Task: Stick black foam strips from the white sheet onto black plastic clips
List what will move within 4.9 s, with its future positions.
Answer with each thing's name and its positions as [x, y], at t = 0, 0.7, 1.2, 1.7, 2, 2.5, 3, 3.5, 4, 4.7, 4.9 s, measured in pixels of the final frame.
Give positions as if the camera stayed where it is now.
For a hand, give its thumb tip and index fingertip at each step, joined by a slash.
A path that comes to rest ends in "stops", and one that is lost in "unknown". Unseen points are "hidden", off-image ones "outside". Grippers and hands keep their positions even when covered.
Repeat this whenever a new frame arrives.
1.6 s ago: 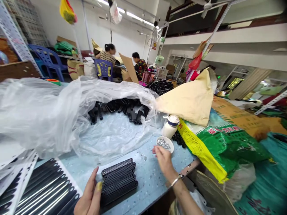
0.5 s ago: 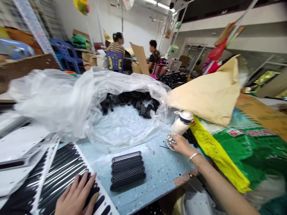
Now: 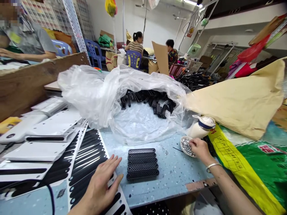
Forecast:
pinch of small metal nuts: [191, 143] [140, 160] [141, 161] stops
left hand: [120, 174]/[122, 158] [129, 161]/[137, 153] [135, 152]/[139, 153] [132, 150]/[136, 152] [128, 157]/[139, 151] [125, 158]/[136, 153] [120, 163]/[132, 153] [120, 163]/[133, 153] [121, 166]/[136, 155] [116, 169]/[131, 157] [116, 170]/[131, 157]
right hand: [191, 143]/[189, 145] [142, 156]/[139, 158] [150, 149]/[147, 151] [151, 150]/[147, 150] [154, 152]/[148, 150] [159, 156]/[151, 150] [159, 154]/[153, 151] [157, 157]/[149, 154] [157, 162]/[146, 156] [165, 160]/[154, 156] [165, 160]/[153, 156]

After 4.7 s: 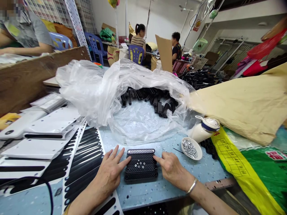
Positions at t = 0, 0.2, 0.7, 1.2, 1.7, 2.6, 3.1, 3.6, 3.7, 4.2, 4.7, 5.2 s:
left hand: [114, 169]/[130, 157] [114, 170]/[130, 157] [115, 169]/[130, 158] [112, 172]/[129, 159] [111, 171]/[128, 156] [116, 167]/[130, 156] [117, 167]/[131, 156] [117, 167]/[130, 156] [118, 167]/[131, 156] [120, 166]/[132, 157] stops
right hand: [165, 162]/[153, 157] [165, 162]/[153, 157] [164, 164]/[154, 156] [167, 167]/[154, 157] [166, 167]/[154, 157] [167, 168]/[153, 157] [163, 164]/[153, 156] [158, 161]/[151, 157] [157, 160]/[151, 157] [154, 152]/[155, 158] [152, 154]/[156, 158] [152, 156]/[156, 156]

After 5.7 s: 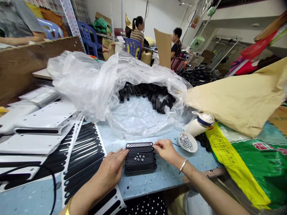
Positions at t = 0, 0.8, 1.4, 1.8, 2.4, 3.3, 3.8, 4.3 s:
left hand: [121, 159]/[130, 151] [125, 159]/[135, 154] [116, 164]/[132, 156] [114, 167]/[129, 157] [112, 170]/[128, 158] [119, 165]/[132, 158] [120, 166]/[130, 156] [125, 167]/[138, 160]
right hand: [153, 147]/[151, 150] [151, 154]/[147, 152] [162, 164]/[151, 156] [163, 164]/[152, 156] [163, 166]/[152, 157] [159, 161]/[152, 157] [157, 160]/[151, 155] [144, 158]/[141, 162]

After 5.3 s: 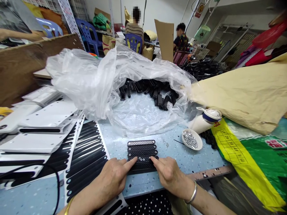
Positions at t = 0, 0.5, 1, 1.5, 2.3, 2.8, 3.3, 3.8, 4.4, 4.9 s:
left hand: [122, 169]/[137, 158] [120, 172]/[137, 159] [120, 172]/[138, 159] [114, 175]/[131, 161] [133, 162]/[139, 156] [132, 166]/[136, 170] [125, 176]/[136, 166] [124, 179]/[137, 167] [118, 183]/[136, 167] [120, 184]/[136, 166]
right hand: [160, 167]/[150, 158] [165, 169]/[152, 158] [166, 166]/[155, 159] [168, 170]/[155, 160] [149, 160]/[148, 164] [150, 165]/[152, 175] [154, 174]/[147, 167] [169, 175]/[157, 165] [170, 177]/[157, 166] [160, 166]/[156, 169]

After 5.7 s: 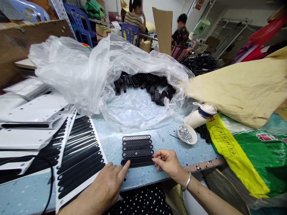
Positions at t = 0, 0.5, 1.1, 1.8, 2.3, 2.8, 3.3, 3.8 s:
left hand: [116, 177]/[132, 161] [117, 177]/[131, 161] [117, 179]/[131, 161] [106, 177]/[124, 163] [108, 179]/[124, 162] [110, 178]/[123, 162] [114, 176]/[125, 161] [117, 172]/[127, 163]
right hand: [151, 159]/[154, 160] [151, 158]/[154, 158] [149, 158]/[154, 159] [150, 159]/[154, 159] [150, 159]/[155, 160] [150, 157]/[154, 160] [149, 158]/[154, 160] [153, 160]/[154, 167]

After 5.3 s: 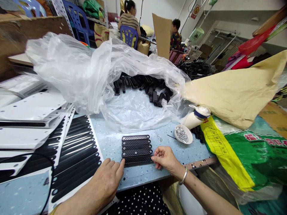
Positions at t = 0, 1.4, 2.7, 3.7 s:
small white bowl of metal nuts: [183, 134] hidden [184, 144] [184, 144]
white sheet of black foam strips: [78, 159] [78, 159] [76, 177] [69, 173]
left hand: [117, 172]/[126, 162] [100, 174]/[106, 166] outside outside

